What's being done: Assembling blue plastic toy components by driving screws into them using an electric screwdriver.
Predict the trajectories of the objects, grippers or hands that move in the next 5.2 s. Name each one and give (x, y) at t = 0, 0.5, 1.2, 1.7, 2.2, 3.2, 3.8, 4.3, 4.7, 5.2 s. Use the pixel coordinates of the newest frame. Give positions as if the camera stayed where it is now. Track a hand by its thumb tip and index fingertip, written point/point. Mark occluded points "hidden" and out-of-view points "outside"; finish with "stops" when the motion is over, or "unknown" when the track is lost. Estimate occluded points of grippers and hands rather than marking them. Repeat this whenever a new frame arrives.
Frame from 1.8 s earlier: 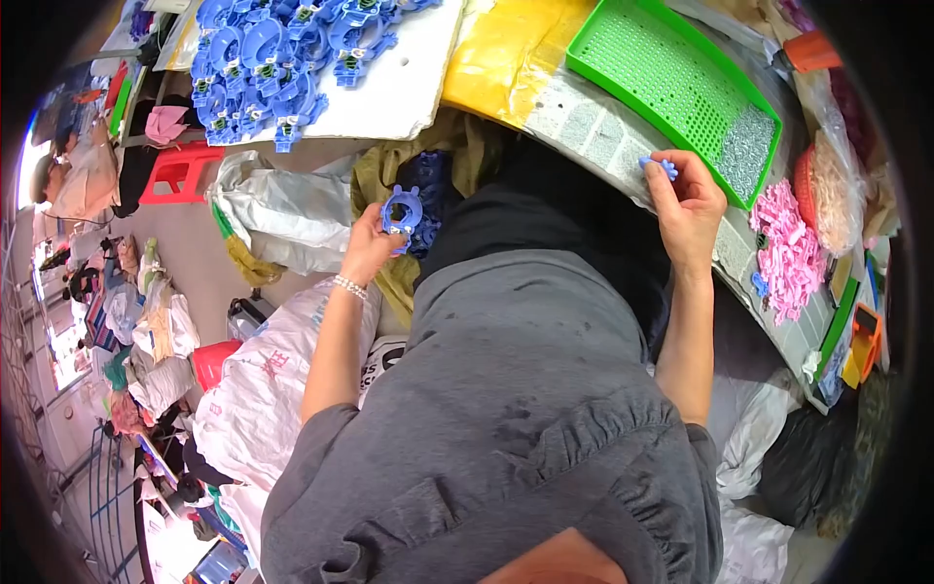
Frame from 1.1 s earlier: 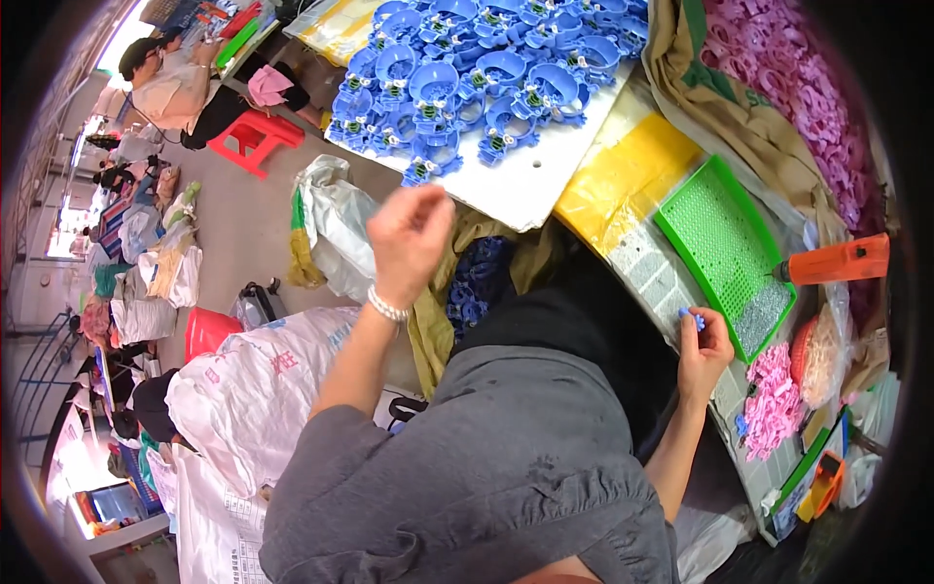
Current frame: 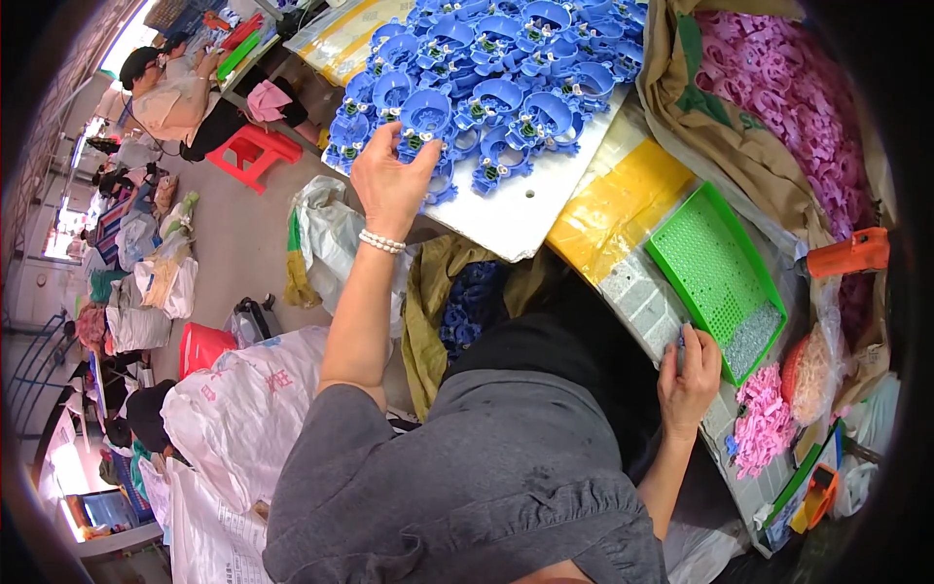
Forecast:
orange electric screwdriver: (846, 255) (846, 255) (846, 255) (846, 255) (846, 255) (810, 308) (801, 320) (813, 339) (788, 363) (780, 363)
blue ring-shaped toy casing: (425, 115) (449, 120) (660, 295) (666, 315) (649, 318) (672, 307) stops
left hand: (436, 143)/(400, 127) (459, 157)/(422, 132) (634, 329)/(630, 277) (650, 346)/(657, 314) (638, 343)/(646, 319) (660, 340)/(669, 313) stops
right hand: (678, 349)/(690, 328) (696, 366)/(702, 359) (683, 284)/(685, 287) (685, 298)/(684, 296) (698, 312)/(708, 304) (784, 315)/(791, 290) (781, 295)/(778, 284) (808, 324)/(793, 300) (795, 391)/(773, 327) (771, 372)/(756, 322)

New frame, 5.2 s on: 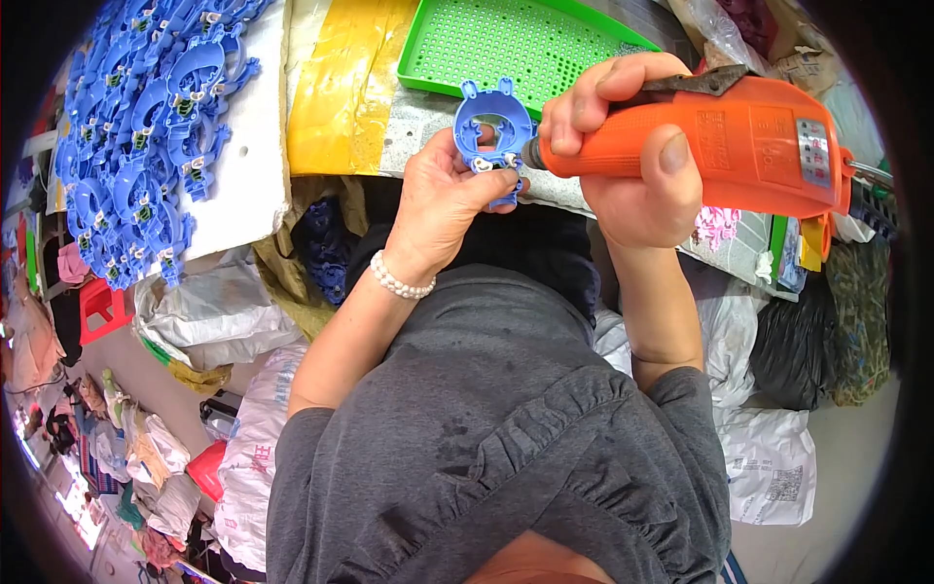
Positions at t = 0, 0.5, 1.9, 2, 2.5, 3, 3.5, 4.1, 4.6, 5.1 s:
orange electric screwdriver: (708, 143) (708, 147) (698, 52) (712, 60) (709, 163) (672, 161) (659, 170) (657, 38) (684, 11) (698, 8)
blue ring-shaped toy casing: (492, 131) (491, 131) (489, 139) (493, 141) (498, 132) (497, 130) (493, 129) (467, 178) (392, 224) (332, 241)
left hand: (514, 170)/(500, 139) (512, 174)/(496, 136) (508, 182)/(491, 134) (510, 181)/(493, 136) (516, 170)/(499, 136) (521, 170)/(504, 138) (518, 167)/(498, 139) (486, 227)/(476, 163) (412, 256)/(397, 211) (352, 255)/(341, 228)
right hand: (693, 154)/(614, 80) (675, 165)/(605, 89) (658, 30)/(635, 17) (680, 39)/(646, 20) (783, 229)/(639, 66) (690, 186)/(587, 87) (619, 175)/(561, 98) outside outside (663, 31)/(727, 13)

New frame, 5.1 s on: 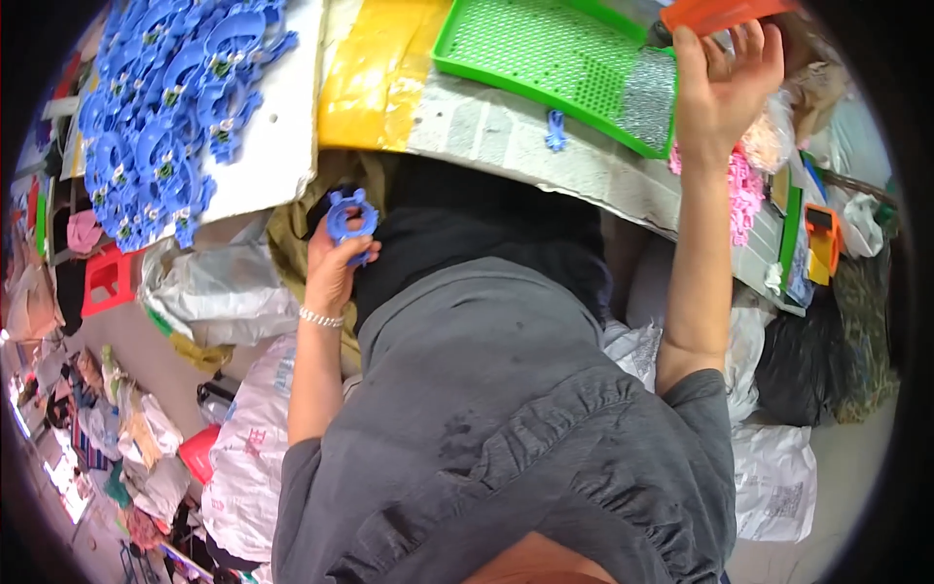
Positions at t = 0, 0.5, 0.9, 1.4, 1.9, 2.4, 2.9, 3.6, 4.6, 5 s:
orange electric screwdriver: (718, 12) outside stops
blue ring-shaped toy casing: (350, 220) (338, 231) (333, 243) hidden hidden hidden hidden hidden hidden hidden
small blue plastic piece: (556, 130) (556, 130) (542, 158) (515, 167) (529, 146) (526, 135) (499, 131) (500, 132) (506, 170) (517, 165)
left hand: (369, 235)/(360, 208) (349, 247)/(340, 228) (347, 254)/(329, 237) (364, 236)/(350, 223) (471, 208)/(468, 193) (482, 237)/(482, 224) (465, 240)/(469, 227) (388, 228)/(398, 195) (449, 208)/(431, 191) (487, 225)/(478, 198)
right hand: (687, 32)/(746, 20) (579, 129)/(569, 116) (565, 154)/(559, 140) (523, 165)/(524, 158) (526, 153)/(538, 151) (521, 144)/(530, 141) (496, 146)/(509, 136) (496, 144)/(511, 141) (505, 175)/(515, 168) (509, 173)/(517, 166)

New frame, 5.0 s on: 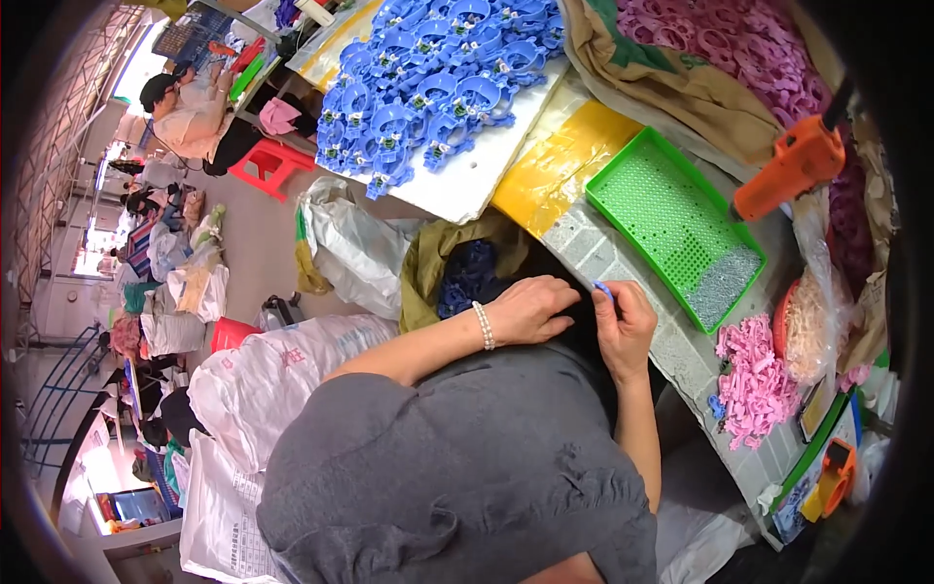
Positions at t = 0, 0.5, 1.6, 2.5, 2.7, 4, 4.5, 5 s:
blue ring-shaped toy casing: (435, 91) (435, 91) (438, 89) (427, 85) (435, 82) (617, 250) (620, 256) (601, 236)
small blue plastic piece: (603, 289) (619, 291) (712, 374) (725, 380) (724, 384) (720, 417) stops
left hand: (565, 323)/(570, 302) (410, 161)/(393, 150) (442, 113)/(425, 82) (433, 110)/(411, 84) (444, 111)/(421, 80) (610, 274)/(624, 256) (612, 288)/(628, 267) (602, 261)/(612, 245)
right hand: (594, 291)/(603, 290) (613, 291)/(618, 295) (708, 374)/(712, 382) (738, 380)/(738, 383) (725, 374)/(725, 372) (644, 234)/(644, 235) (644, 243)/(648, 244) (790, 149)/(864, 176)

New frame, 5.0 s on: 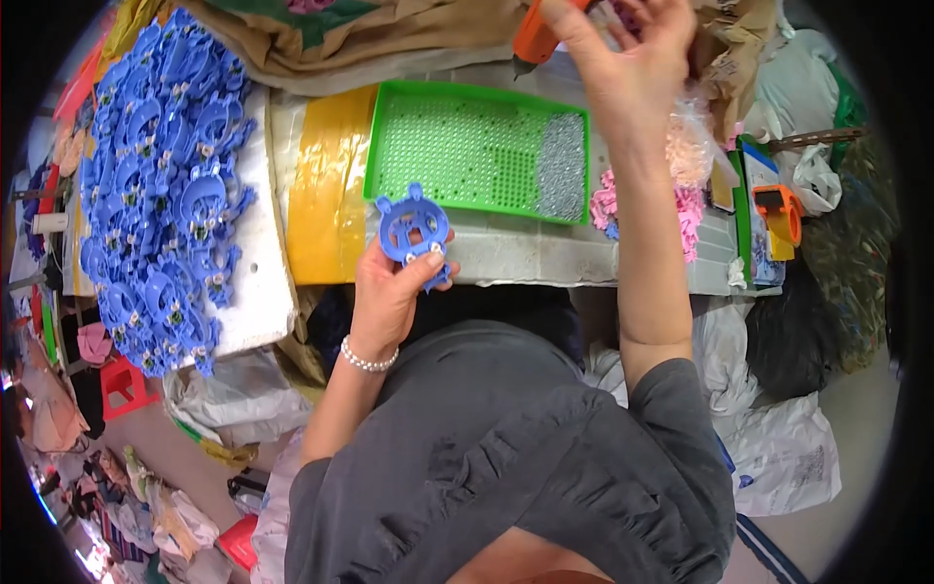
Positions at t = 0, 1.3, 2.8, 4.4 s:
orange electric screwdriver: (549, 25) (597, 43) (632, 68) (601, 133)
blue ring-shaped toy casing: (413, 232) (397, 240) (435, 264) (464, 274)
green perforated screw tray: (479, 152) (476, 159) (471, 186) (471, 186)
left hand: (433, 254)/(429, 226) (422, 264)/(420, 236) (454, 290)/(446, 254) (480, 310)/(480, 276)
right hand: outside (509, 226)/(509, 217) (584, 49)/(610, 34) (545, 130)/(544, 122)

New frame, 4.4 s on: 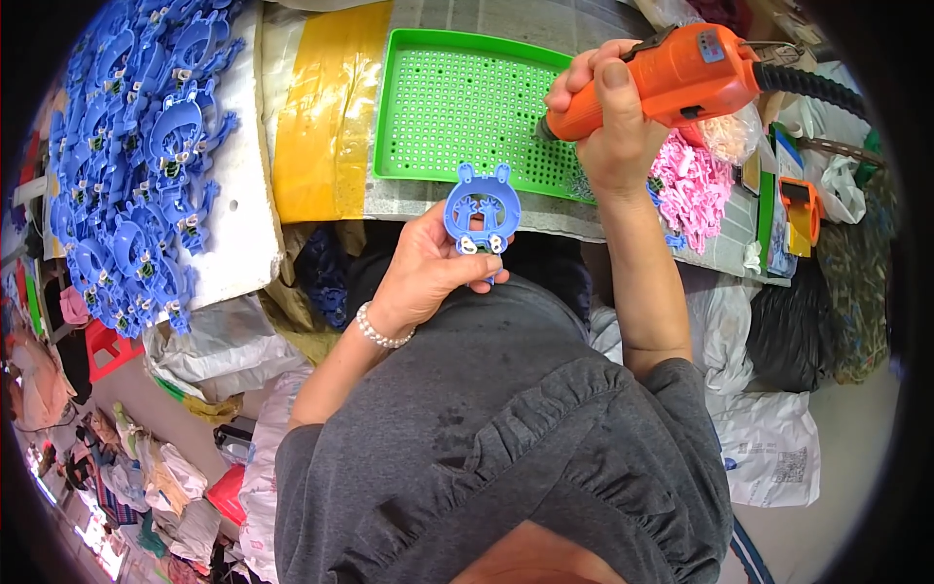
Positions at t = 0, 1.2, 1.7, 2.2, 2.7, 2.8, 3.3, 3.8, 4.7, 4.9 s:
orange electric screwdriver: (660, 85) (691, 272) (681, 297) (709, 118) (672, 99) (670, 98) (735, 167) (697, 285) (675, 310) (713, 224)
blue ring-shaped toy casing: (482, 216) (484, 211) (488, 211) (508, 233) (511, 230) (511, 230) (513, 222) (513, 220) (512, 218) (491, 243)
left hand: (498, 260)/(499, 220) (508, 258)/(500, 224) (512, 259)/(503, 227) (517, 283)/(514, 234) (519, 274)/(515, 231) (520, 273)/(517, 232) (523, 267)/(520, 237) (529, 262)/(523, 236) (525, 267)/(523, 235) (496, 285)/(487, 244)
right hand: (610, 65)/(602, 58) (714, 357)/(630, 208) (658, 395)/(605, 239) (692, 116)/(652, 73) (638, 88)/(610, 67) (637, 88)/(610, 68) (772, 203)/(687, 101) (713, 378)/(634, 220) (688, 400)/(619, 252) (789, 311)/(711, 126)

